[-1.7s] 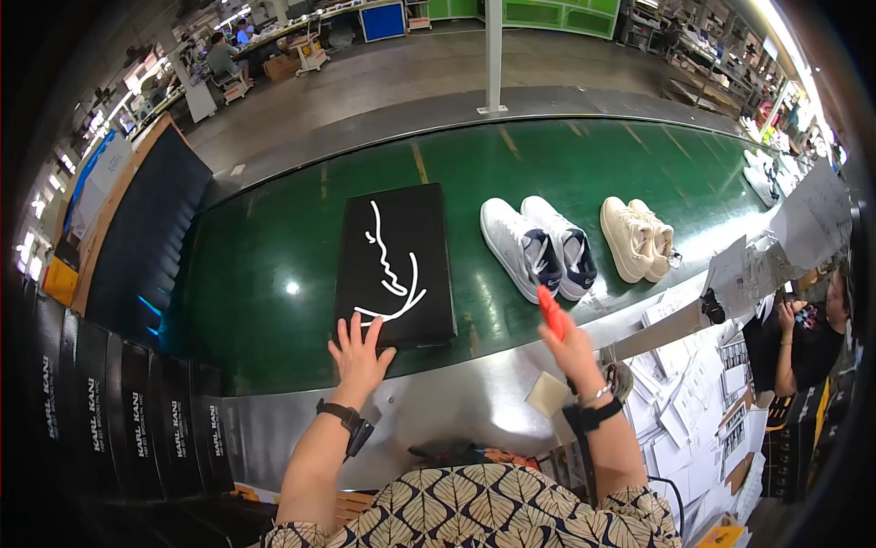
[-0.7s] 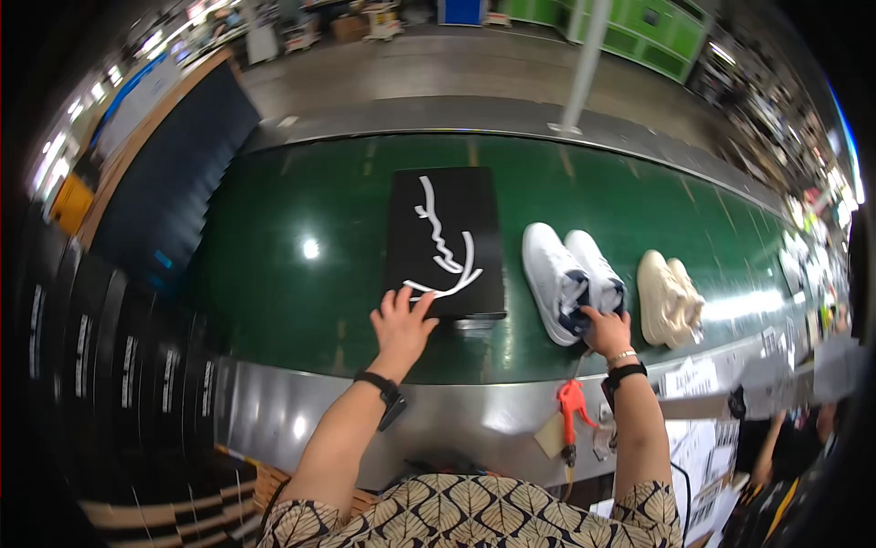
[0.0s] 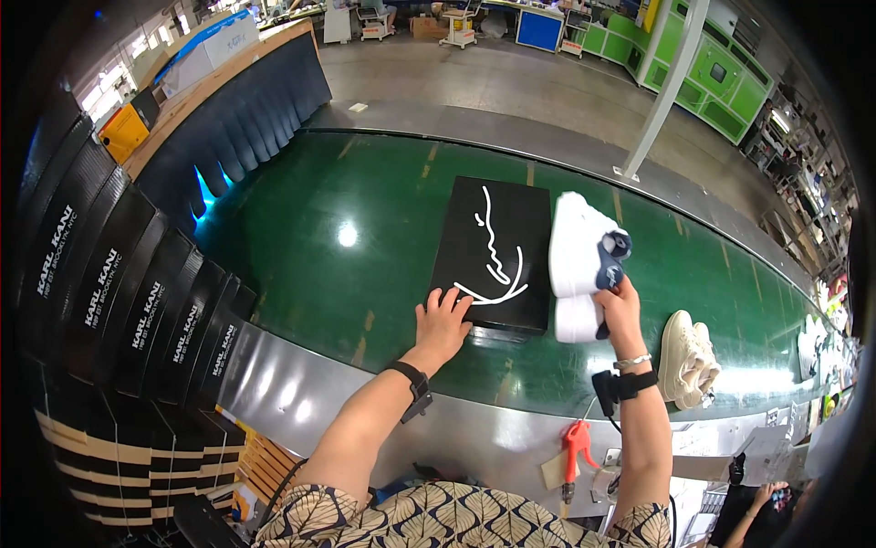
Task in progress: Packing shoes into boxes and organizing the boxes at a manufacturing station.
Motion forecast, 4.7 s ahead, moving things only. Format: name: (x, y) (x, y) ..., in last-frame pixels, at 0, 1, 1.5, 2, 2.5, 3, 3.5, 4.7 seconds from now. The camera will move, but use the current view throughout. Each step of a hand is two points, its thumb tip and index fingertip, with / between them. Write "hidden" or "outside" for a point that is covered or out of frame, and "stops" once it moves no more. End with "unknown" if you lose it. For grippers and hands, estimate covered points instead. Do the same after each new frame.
pair of white and navy sneakers: (586, 263) (368, 261) stops
left hand: (467, 326)/(470, 299) (421, 398)/(416, 369) (424, 396)/(420, 365) (421, 395)/(421, 365) (427, 372)/(421, 344) (494, 499)/(507, 492) unknown
right hand: (598, 293)/(600, 275) (508, 461)/(511, 447) (499, 477)/(499, 464) (492, 520)/(497, 508) outside outside outside outside

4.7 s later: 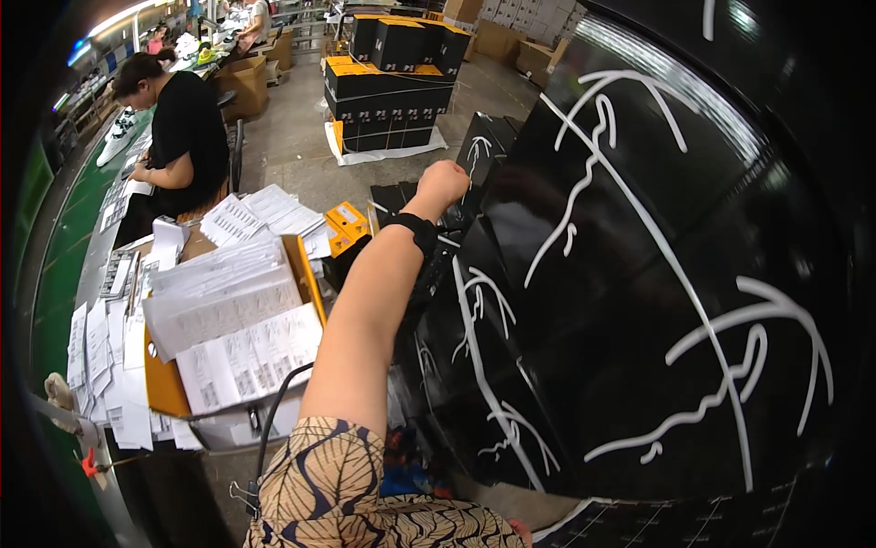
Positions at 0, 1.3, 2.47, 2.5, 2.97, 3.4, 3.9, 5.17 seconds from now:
black Karl Kani shoebox: (463, 208) (517, 193) (65, 287) (51, 305) hidden hidden hidden hidden
left hand: (470, 182)/(464, 179) (505, 209)/(511, 191) unknown
right hand: (515, 514)/(520, 508) (595, 461)/(601, 456) (468, 434)/(466, 422) (466, 432)/(464, 420) (393, 433)/(390, 421) (268, 483)/(259, 466) (209, 499)/(202, 488) (121, 498)/(122, 489)

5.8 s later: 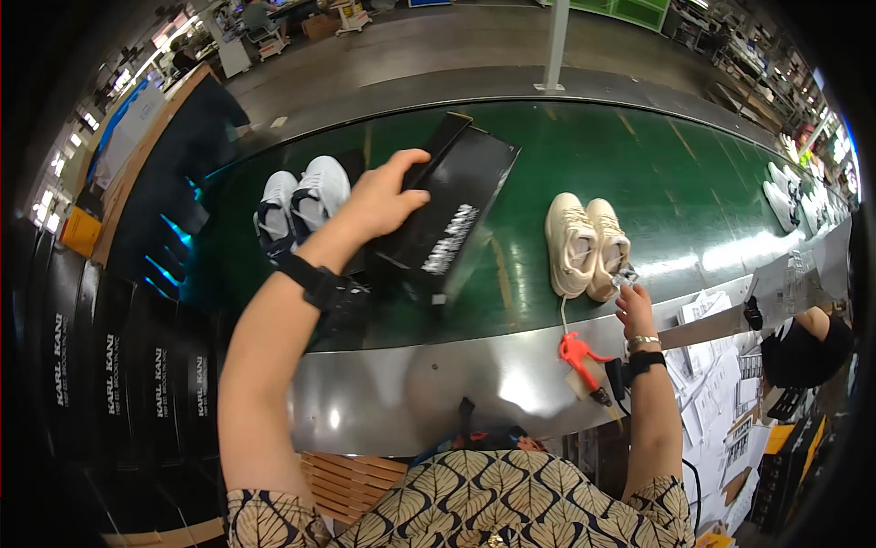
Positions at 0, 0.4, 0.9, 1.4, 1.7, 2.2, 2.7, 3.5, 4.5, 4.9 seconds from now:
red air blow gun: (579, 356) (579, 356) (579, 356) (579, 356) (579, 356) (579, 356) (579, 356) (579, 356) (581, 354) (603, 293)
black Karl Kani shoebox: (445, 205) (478, 238) (464, 240) (456, 245) (452, 246) (444, 249) (438, 252) (422, 260) (435, 228) (422, 236)
black and white barcode label: (624, 278) (619, 282) (602, 238) (551, 256) (539, 261) (515, 263) (499, 266) (483, 274) hidden hidden
left hand: (424, 197)/(422, 159) (448, 214)/(472, 181) (519, 246)/(524, 204) (525, 269)/(513, 266) (516, 264)/(497, 265) (496, 265)/(477, 264) (482, 266)/(470, 249) (467, 261)/(465, 197) (438, 307)/(438, 272) (440, 329)/(442, 282)
right hand: (621, 285)/(629, 283) (621, 278)/(631, 278) (615, 246)/(629, 218) (575, 254)/(596, 215) (557, 254)/(564, 222) (536, 254)/(546, 228) (527, 253)/(554, 214) (545, 281)/(553, 257) (577, 369)/(588, 346) (588, 303)/(599, 295)

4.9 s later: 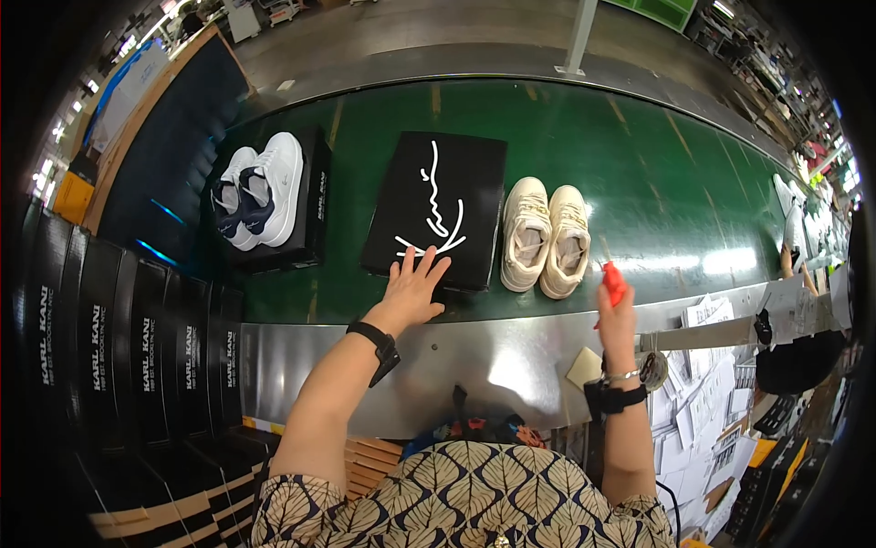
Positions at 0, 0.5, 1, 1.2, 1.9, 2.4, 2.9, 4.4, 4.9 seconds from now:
red air blow gun: (613, 284) (606, 324) (586, 308) (574, 325) stops
black Karl Kani shoebox: (438, 208) (438, 208) (438, 208) (438, 208) (438, 208) (414, 220) (403, 231) stops
cream sneaker: (526, 233) (526, 233) (526, 233) (526, 233) (507, 232) (442, 194) (397, 225) (511, 350) (515, 356)
cream sneaker: (567, 240) (567, 240) (567, 240) (551, 240) (557, 225) (515, 208) (445, 215) (433, 229) (433, 229)
right hand: (593, 292)/(604, 286) (588, 332)/(597, 331) (581, 318)/(598, 298) (551, 299)/(558, 272) (540, 267)/(534, 255) (486, 244)/(479, 225) (453, 284)/(435, 258) (543, 319)/(535, 309) (543, 329)/(543, 320)

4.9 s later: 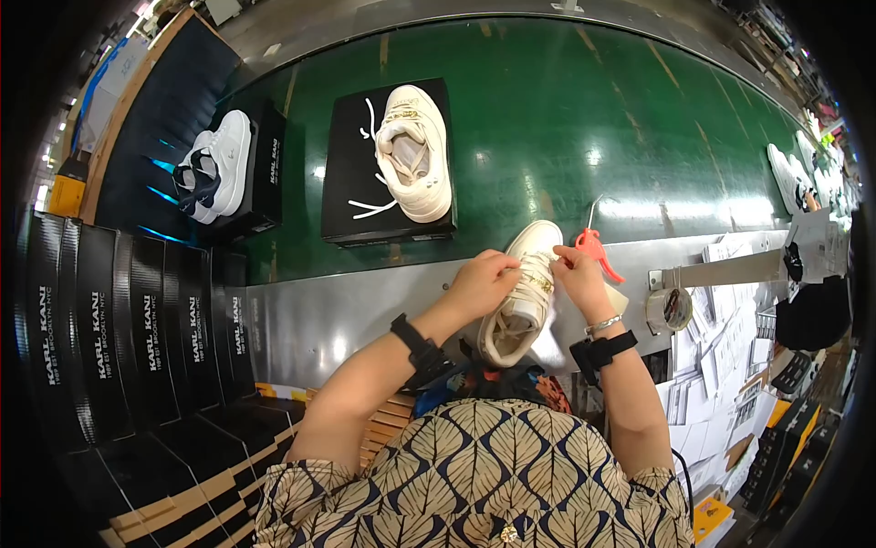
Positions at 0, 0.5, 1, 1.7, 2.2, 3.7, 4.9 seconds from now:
left hand: (513, 277)/(517, 267) (527, 269)/(528, 256) (529, 261)/(530, 259) (522, 264)/(518, 261) (523, 270)/(515, 261) (541, 275)/(532, 273) (520, 258)/(519, 254)
right hand: (552, 264)/(552, 255) (545, 261)/(544, 256) (561, 258)/(563, 253) (535, 289)/(549, 275) (543, 264)/(541, 255) (552, 271)/(555, 261) (559, 272)/(561, 264)

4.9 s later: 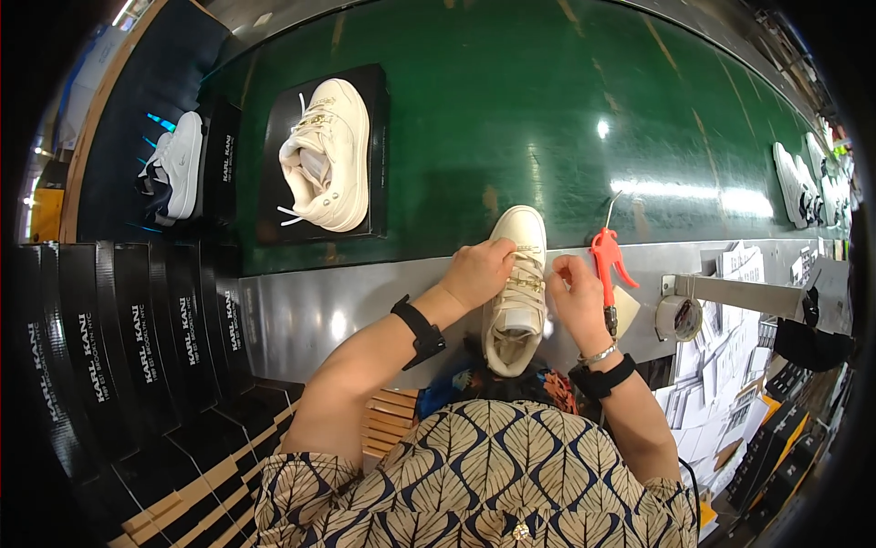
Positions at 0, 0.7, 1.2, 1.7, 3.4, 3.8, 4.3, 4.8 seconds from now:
cream sneaker: (516, 290) (518, 292) (517, 287) (517, 286) (513, 280) (509, 282) (536, 289) (511, 277)
left hand: (511, 257)/(510, 252) (517, 272)/(510, 267) (503, 269)/(501, 260) (505, 267)/(507, 252) (507, 283)/(505, 275) (507, 299)/(503, 294) (518, 295)/(521, 279) (522, 297)/(515, 298)
right hand: (556, 274)/(559, 265) (537, 264)/(535, 257) (543, 275)/(544, 268) (556, 262)/(557, 248) (539, 283)/(536, 267) (536, 291)/(532, 274) (550, 305)/(548, 290) (525, 300)/(542, 262)

